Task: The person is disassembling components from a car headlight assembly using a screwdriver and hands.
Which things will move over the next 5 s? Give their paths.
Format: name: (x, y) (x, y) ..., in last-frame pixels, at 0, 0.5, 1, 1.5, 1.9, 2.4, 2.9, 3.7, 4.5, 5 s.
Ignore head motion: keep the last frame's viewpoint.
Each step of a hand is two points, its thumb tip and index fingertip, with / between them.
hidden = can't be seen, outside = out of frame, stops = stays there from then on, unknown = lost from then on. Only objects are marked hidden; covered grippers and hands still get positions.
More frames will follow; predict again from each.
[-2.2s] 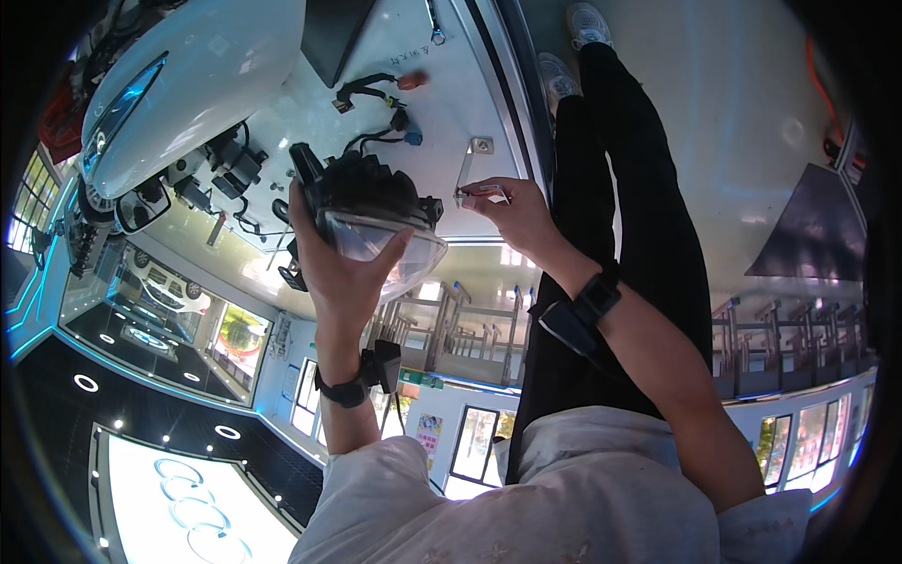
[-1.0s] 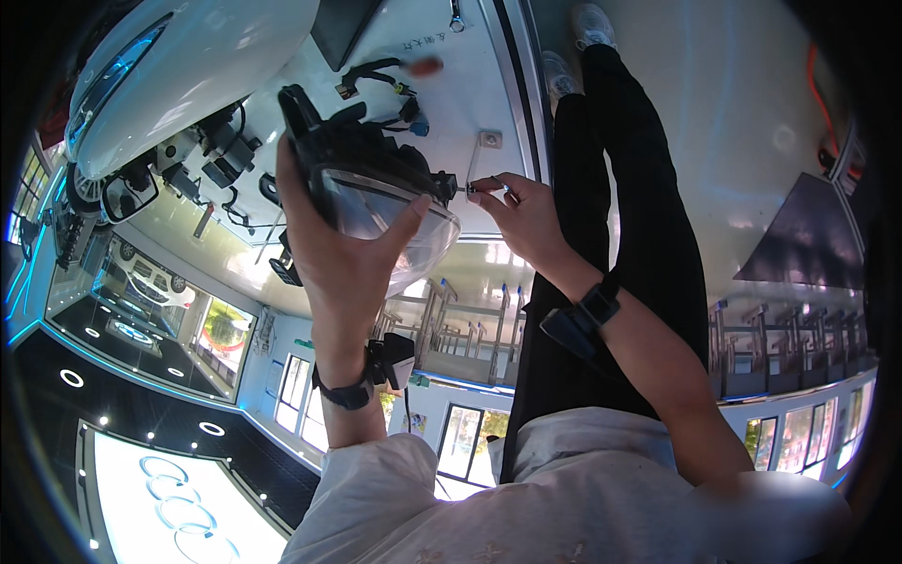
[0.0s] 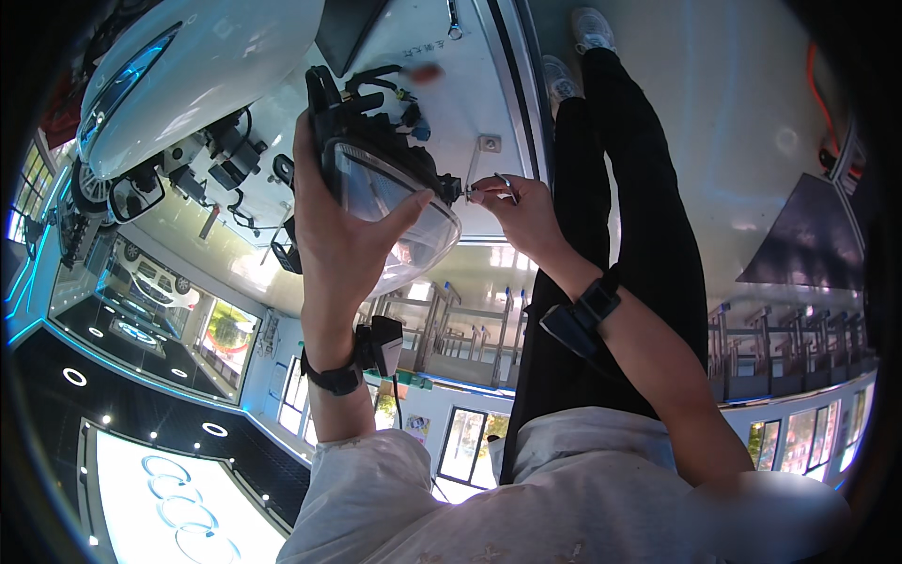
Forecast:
car headlight assembly: (378, 186) (383, 187) (378, 190) (382, 192) (380, 195) (383, 184) (405, 201) (355, 219) (355, 222) (341, 242)
left hand: (423, 192)/(320, 103) (429, 197)/(332, 106) (429, 200)/(323, 116) (436, 198)/(327, 113) (433, 205)/(325, 121) (432, 195)/(329, 106) (445, 207)/(344, 123) (435, 186)/(346, 98) (451, 186)/(357, 104) (452, 186)/(357, 102)
right hand: (475, 192)/(473, 188) (473, 193)/(472, 193) (469, 194)/(472, 188) (466, 195)/(469, 187) (469, 196)/(472, 193) (464, 197)/(468, 192) (468, 203)/(468, 191) (476, 176)/(476, 173) (482, 180)/(479, 174) (487, 170)/(486, 166)

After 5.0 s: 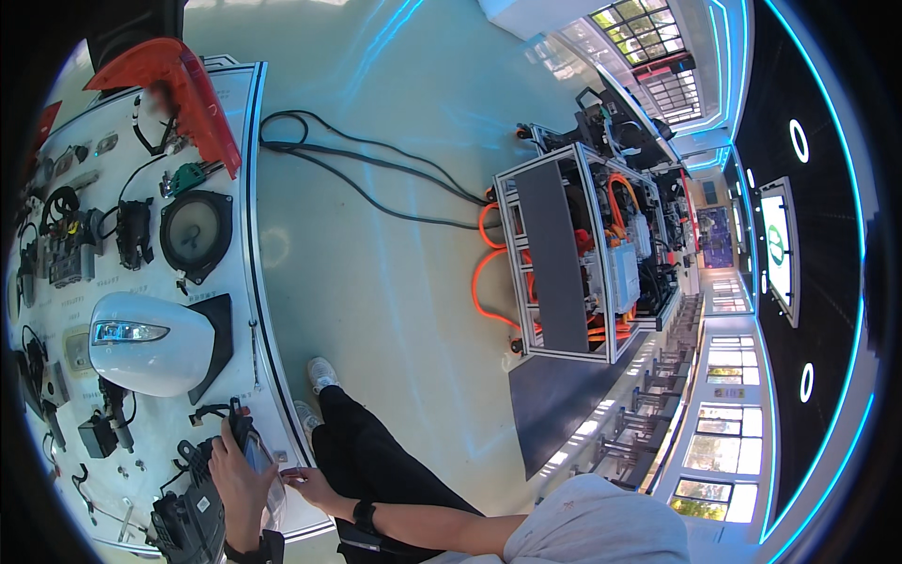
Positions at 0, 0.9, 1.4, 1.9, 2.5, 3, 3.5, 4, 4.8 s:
car headlight assembly: (214, 501) (210, 499) (211, 498) (211, 500) (211, 501) (212, 499) (212, 494) (204, 515) (240, 479)
right hand: (280, 474)/(279, 474) (284, 476)/(285, 483) (281, 471)/(286, 485) (281, 465)/(292, 486) (284, 467)/(294, 487) (284, 464)/(295, 483) (286, 462)/(295, 478) (285, 480)/(283, 483) (273, 467)/(281, 486)

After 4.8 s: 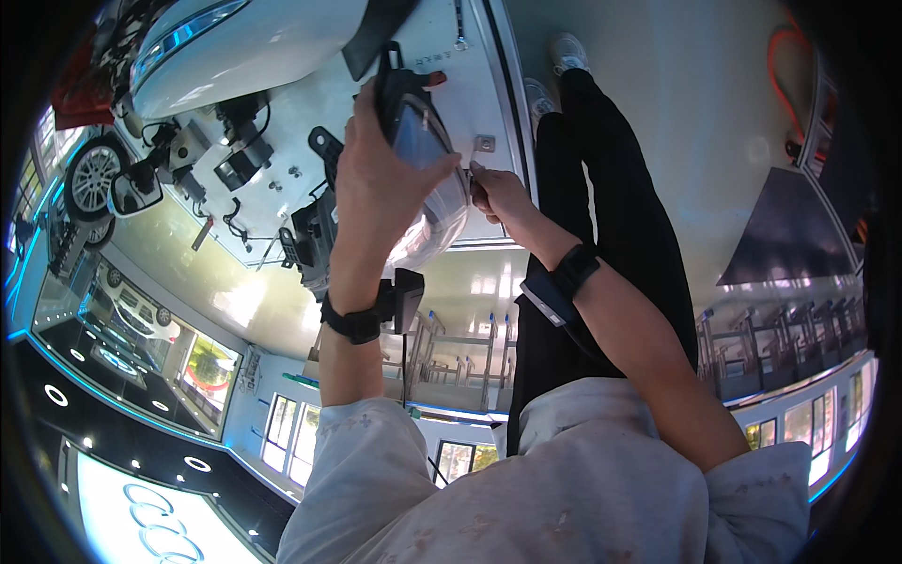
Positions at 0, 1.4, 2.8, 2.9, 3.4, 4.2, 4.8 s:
L-shaped metal hex key: (488, 204) (472, 176) (473, 174) (482, 168) (472, 171) hidden hidden
left hand: (445, 157)/(372, 84) (450, 180)/(358, 115) (456, 180)/(361, 115) unknown
right hand: (467, 158)/(472, 186) (457, 171)/(454, 193) (462, 170)/(463, 191) (464, 169)/(464, 190) (462, 171)/(462, 188) (462, 168)/(458, 187) (463, 163)/(460, 180)

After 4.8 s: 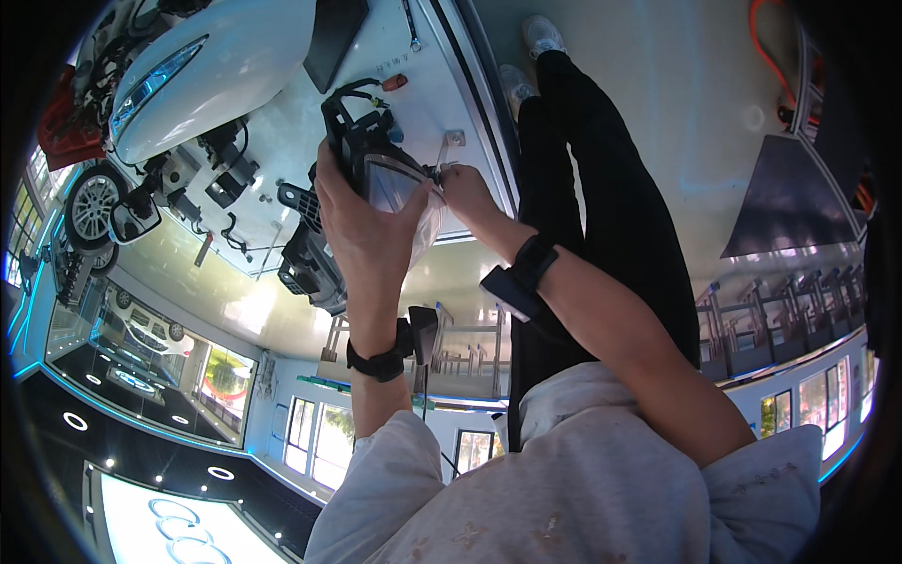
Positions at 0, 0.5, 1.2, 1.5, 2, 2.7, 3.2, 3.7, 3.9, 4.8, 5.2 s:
L-shaped metal hex key: hidden (448, 167) (487, 188) (484, 163) (474, 175) (475, 174) (461, 182) stops
right hand: (439, 162)/(439, 179) (437, 167)/(434, 181) (475, 158)/(466, 180) (497, 147)/(476, 159) (492, 163)/(469, 170) (482, 172)/(468, 169) (476, 178)/(474, 173) (472, 175)/(479, 169) (467, 172)/(473, 180) (479, 178)/(476, 184) (502, 199)/(483, 168)

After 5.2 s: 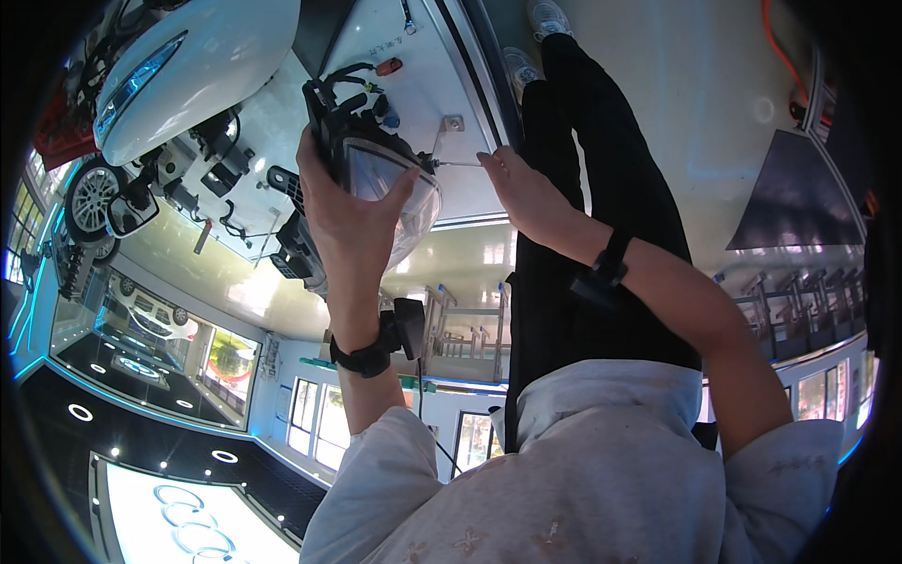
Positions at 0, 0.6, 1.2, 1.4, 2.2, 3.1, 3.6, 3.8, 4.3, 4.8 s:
car headlight assembly: (364, 183) (363, 184) (360, 179) (360, 178) (360, 178) (362, 175) (361, 186) (349, 200) (357, 205) (357, 205)
L-shaped metal hex key: (465, 165) (466, 167) (466, 160) (476, 158) (471, 163) (469, 159) (528, 122) (535, 83) (532, 212) (303, 250)
left hand: (411, 170)/(318, 120) (410, 171)/(319, 121) (408, 170)/(318, 122) (407, 170)/(318, 121) (409, 168)/(318, 120) (402, 163)/(315, 114) (397, 151)/(320, 122) (381, 147)/(316, 125) (537, 226)/(493, 176) (322, 233)/(315, 217)
right hand: (505, 185)/(486, 153) (505, 188)/(487, 151) (493, 157)/(493, 166) (498, 131)/(489, 167) (497, 169)/(492, 145) (494, 146)/(498, 178) (548, 123)/(541, 140) (552, 92)/(552, 92) (520, 206)/(554, 215) (420, 60)/(394, 47)

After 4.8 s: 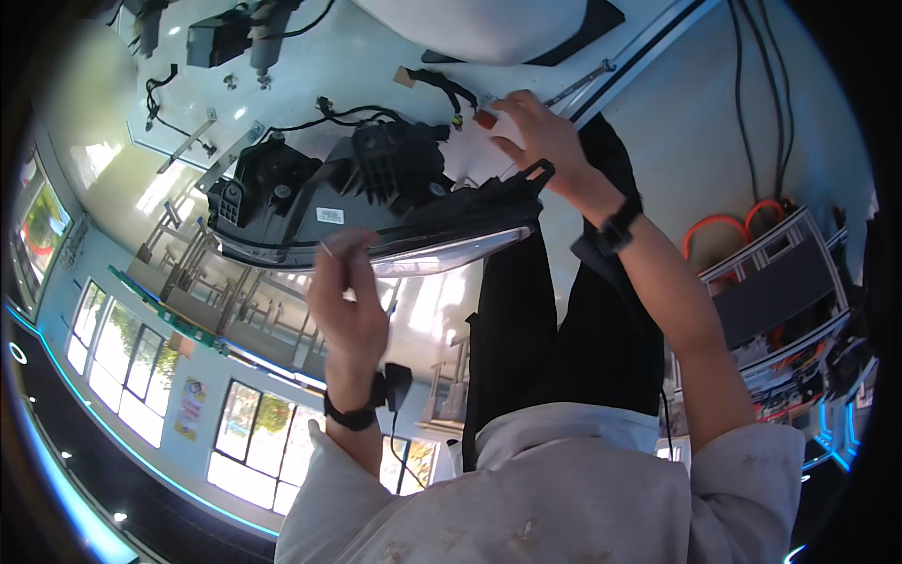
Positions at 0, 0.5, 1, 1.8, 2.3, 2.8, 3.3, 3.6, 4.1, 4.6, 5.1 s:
car headlight assembly: (359, 204) (372, 198) (353, 215) (352, 221) (331, 224) (341, 222) stops
L-shaped metal hex key: (327, 250) (357, 100) (343, 154) (349, 180) (397, 193) (408, 207) (400, 231) (393, 240) (393, 241) (390, 243) (379, 260)
wiring harness with yellow and orange connectors: (448, 90) (459, 94) (456, 94) (432, 98) (416, 83) (411, 81) (404, 82) (410, 83) (405, 82) (406, 87) (398, 90)
left hand: (362, 247)/(370, 228) (389, 142)/(361, 137) (370, 176)/(347, 174) (397, 195)/(362, 195) (412, 196)/(377, 187) (421, 209)/(383, 201) (425, 219)/(381, 205) (424, 220)/(380, 207) (424, 223)/(381, 209) (424, 223)/(380, 210) (422, 233)/(380, 218)
right hand: (503, 133)/(498, 105) (494, 118)/(495, 110) (493, 120)/(491, 102) (426, 133)/(429, 129) (413, 104)/(419, 113) (410, 115)/(414, 116) (393, 118)/(405, 121) (398, 119)/(410, 124) (391, 119)/(403, 123) (393, 125)/(400, 128) (387, 134)/(391, 134)

